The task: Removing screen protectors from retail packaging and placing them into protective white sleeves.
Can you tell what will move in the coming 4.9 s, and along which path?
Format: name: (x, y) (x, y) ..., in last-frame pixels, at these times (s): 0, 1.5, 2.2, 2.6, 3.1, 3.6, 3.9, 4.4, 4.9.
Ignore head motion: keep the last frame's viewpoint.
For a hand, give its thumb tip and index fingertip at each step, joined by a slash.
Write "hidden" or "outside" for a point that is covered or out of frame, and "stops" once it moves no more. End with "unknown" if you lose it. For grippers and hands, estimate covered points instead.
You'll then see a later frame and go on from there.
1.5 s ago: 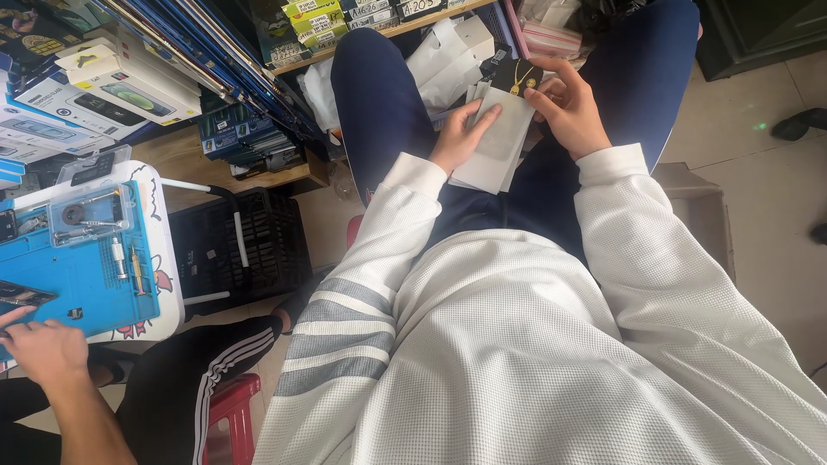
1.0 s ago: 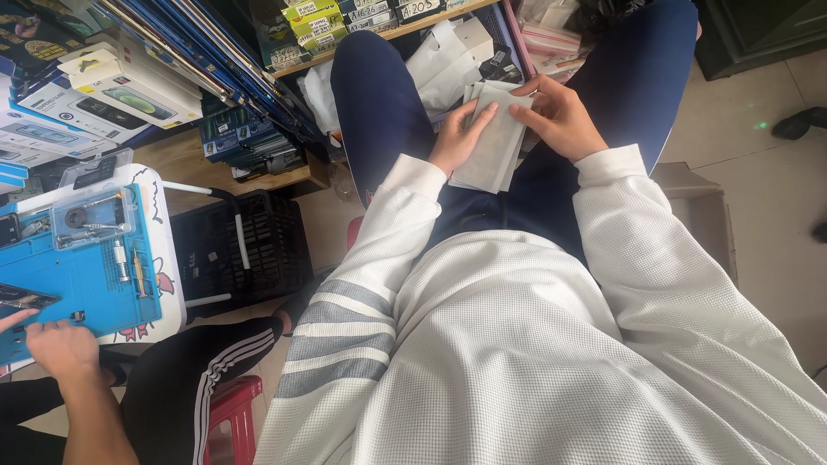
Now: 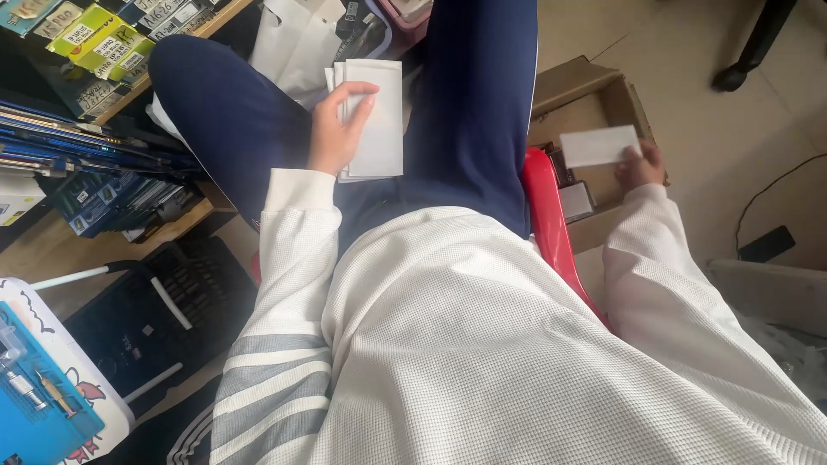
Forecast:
white paper sleeve: (373, 119) (350, 109) (352, 92) (350, 100) (354, 100) (356, 98) (337, 95) (357, 123) (348, 123)
black screen protector with gold logo: hidden hidden hidden hidden (357, 27) outside outside (357, 38) (335, 33)
stack of white sleeves: (362, 123) (330, 128) (352, 144) (337, 139) (346, 140) (347, 140) (348, 148) stops
left hand: (369, 98)/(377, 92) (315, 95)/(308, 66) (316, 101)/(333, 89) (340, 103)/(340, 114) (347, 108)/(331, 133) (345, 104)/(349, 110) (317, 93)/(327, 84) (336, 101)/(352, 104) (321, 95)/(338, 95)
right hand: (628, 147)/(635, 142) (351, 41)/(361, 45) (362, 25)/(370, 29) (366, 18)/(377, 46) (370, 15)/(382, 32) outside outside (376, 4)/outside (351, 45)/outside

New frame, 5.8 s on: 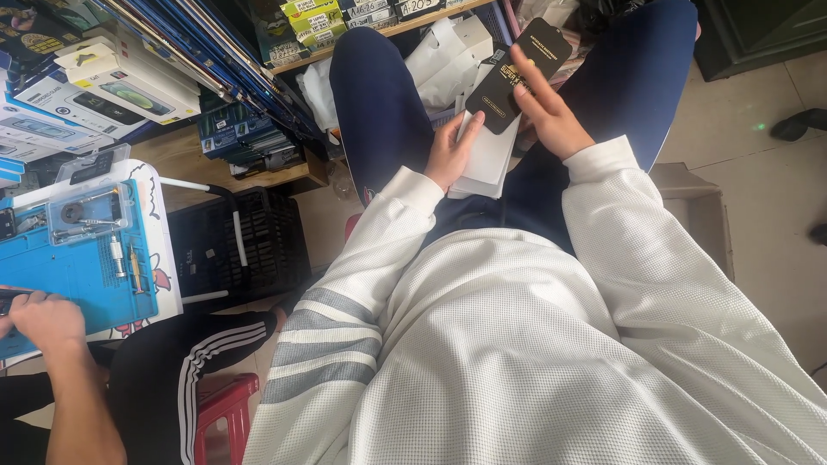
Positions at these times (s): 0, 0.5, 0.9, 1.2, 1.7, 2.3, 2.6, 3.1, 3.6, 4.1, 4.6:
black screen protector with gold logo: (518, 76) (523, 78) (521, 77) (524, 77) (520, 76) (518, 73) (515, 74) (512, 68) (517, 74) (498, 63) (507, 65)
left hand: (482, 115)/(491, 117) (484, 117)/(487, 132) (483, 117)/(492, 121) (486, 113)/(492, 130) (482, 117)/(490, 120) (479, 114)/(489, 116) (480, 114)/(489, 116) (480, 108)/(485, 129) (480, 115)/(489, 116) (466, 108)/(477, 111) (472, 110)/(483, 110)
right hand: (517, 87)/(514, 48) (530, 74)/(517, 46) (515, 94)/(512, 51) (497, 113)/(477, 104) (529, 77)/(540, 30) (524, 84)/(506, 60) (538, 71)/(555, 26) (501, 111)/(482, 104) (545, 67)/(569, 21) (491, 134)/(468, 111) (524, 81)/(507, 75)

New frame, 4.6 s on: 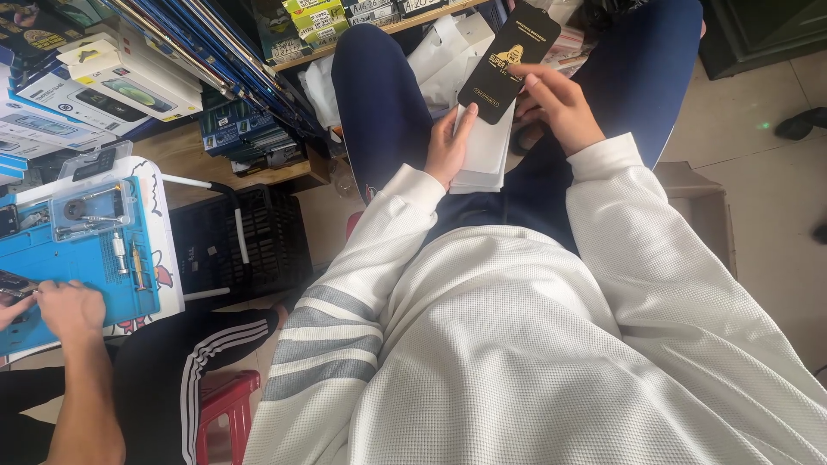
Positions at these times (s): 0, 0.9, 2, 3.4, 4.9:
black screen protector with gold logo: (509, 62) (517, 69) (523, 75) (512, 66) (520, 73)
right hand: (526, 78)/(509, 72) (511, 97)/(490, 79) (516, 90)/(499, 65) (514, 95)/(504, 59) (506, 105)/(487, 84)

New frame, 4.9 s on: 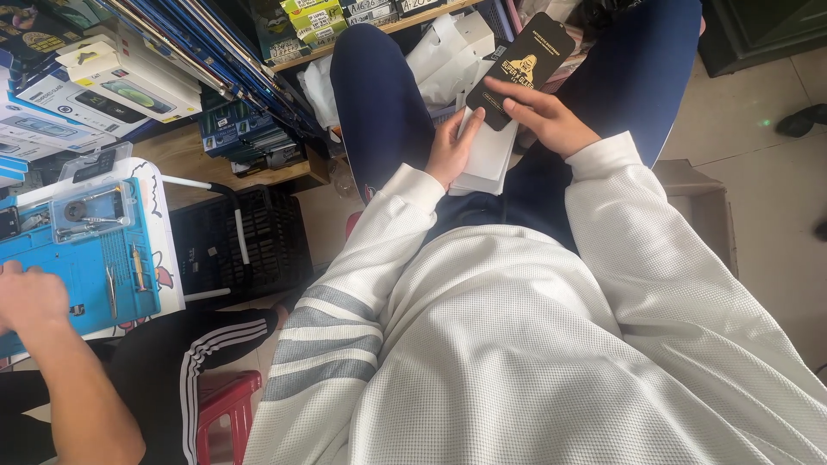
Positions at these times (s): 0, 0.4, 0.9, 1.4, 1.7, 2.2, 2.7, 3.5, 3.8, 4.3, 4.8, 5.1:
white paper sleeve: (487, 146) (489, 145) (491, 139) (488, 145) (490, 148) (492, 151) (492, 155) (488, 152) (486, 150) (541, 97) (719, 167) (665, 277)
black screen protector with gold logo: (519, 71) (520, 70) (531, 67) (536, 66) (561, 42) (533, 61) (516, 86) hidden hidden hidden hidden hidden
stack of white sleeves: (481, 165) (481, 166) (481, 168) (472, 149) (473, 140) (472, 134) (471, 131) (469, 130) (470, 130) (473, 145) (479, 137) (484, 138)
left hand: (481, 112)/(491, 111) (480, 111)/(490, 113) (470, 104)/(485, 103) (471, 108)/(488, 114) (482, 111)/(496, 116) (482, 111)/(492, 128) (485, 115)/(485, 135) (480, 110)/(495, 120) (477, 107)/(493, 114) (464, 105)/(491, 120) (472, 107)/(496, 121) (474, 109)/(499, 125)
right hand: (505, 103)/(486, 83) (554, 59)/(590, 17) (540, 71)/(537, 62) (542, 71)/(542, 61) (567, 52)/(567, 53) (546, 64)/(542, 72) (533, 77)/(544, 39) (517, 87)/(514, 91) (507, 99)/(509, 103) (591, 56)/(592, 62) (774, 170)/(773, 165) (703, 282)/(700, 277)

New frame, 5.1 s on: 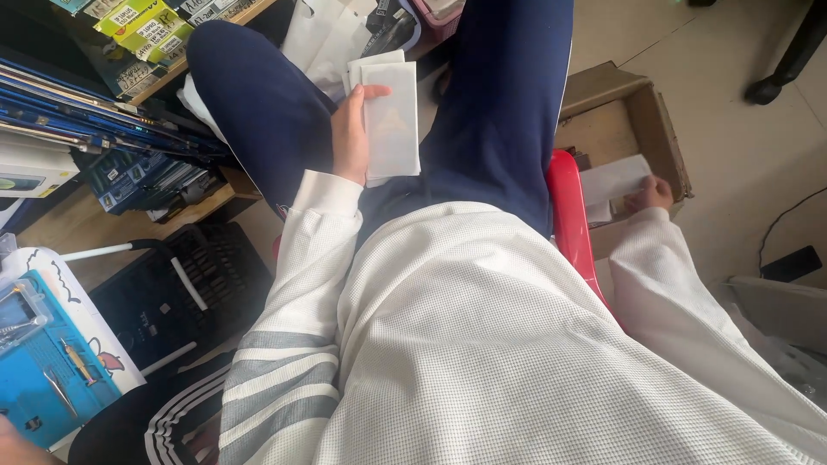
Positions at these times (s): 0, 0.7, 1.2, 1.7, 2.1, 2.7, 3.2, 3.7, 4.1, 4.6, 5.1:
white paper sleeve: (392, 120) (389, 118) (382, 110) (385, 114) (385, 115) (390, 117) (388, 112) (389, 130) (382, 130) (379, 132) (385, 134)
black screen protector with gold logo: hidden hidden hidden hidden hidden (403, 40) (414, 11) (396, 41) (380, 44) (373, 39) (387, 47)
stack of white sleeves: (379, 116) (375, 117) (362, 118) (365, 122) (366, 123) (368, 126) (369, 128) (375, 142) stops
left hand: (355, 87)/(390, 96) (367, 103)/(385, 82) (362, 95)/(363, 72) (375, 93)/(385, 88) (375, 94)/(387, 92) (387, 104)/(386, 124) (378, 98)/(389, 100) (375, 95)/(388, 94) (365, 91)/(379, 95) (358, 87)/(372, 103) (368, 93)/(384, 101)
right hand: (649, 182)/(646, 177) (626, 59)/(624, 52) (389, 53)/(396, 54) (390, 40)/(399, 63) (383, 56)/(393, 68) (412, 12)/(418, 30) outside (413, 10)/(410, 24) (395, 28)/outside (372, 91)/(344, 70) (396, 24)/outside

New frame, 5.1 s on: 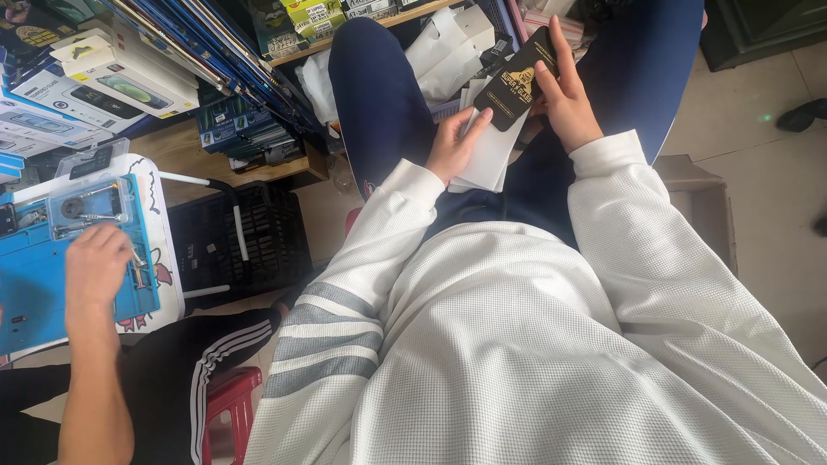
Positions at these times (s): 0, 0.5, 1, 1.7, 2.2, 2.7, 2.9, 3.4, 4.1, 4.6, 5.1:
black screen protector with gold logo: (521, 79) (522, 77) (521, 77) (518, 75) (512, 70) (515, 70) (516, 72) (505, 65) (504, 64) (498, 58) (517, 74)
left hand: (490, 111)/(498, 123) (495, 108)/(500, 126) (489, 112)/(495, 124) (486, 109)/(493, 120) (480, 104)/(486, 119) (482, 105)/(489, 115) (483, 105)/(489, 114) (474, 102)/(484, 105) (473, 100)/(484, 104) (478, 96)/(487, 113) (484, 107)/(495, 113)
right hand: (539, 62)/(554, 17) (495, 115)/(476, 100) (530, 70)/(547, 19) (530, 73)/(527, 36) (499, 116)/(483, 80) (526, 76)/(520, 39) (536, 67)/(554, 20) (498, 117)/(475, 99) (507, 98)/(495, 64) (497, 113)/(479, 114) (536, 66)/(560, 17)

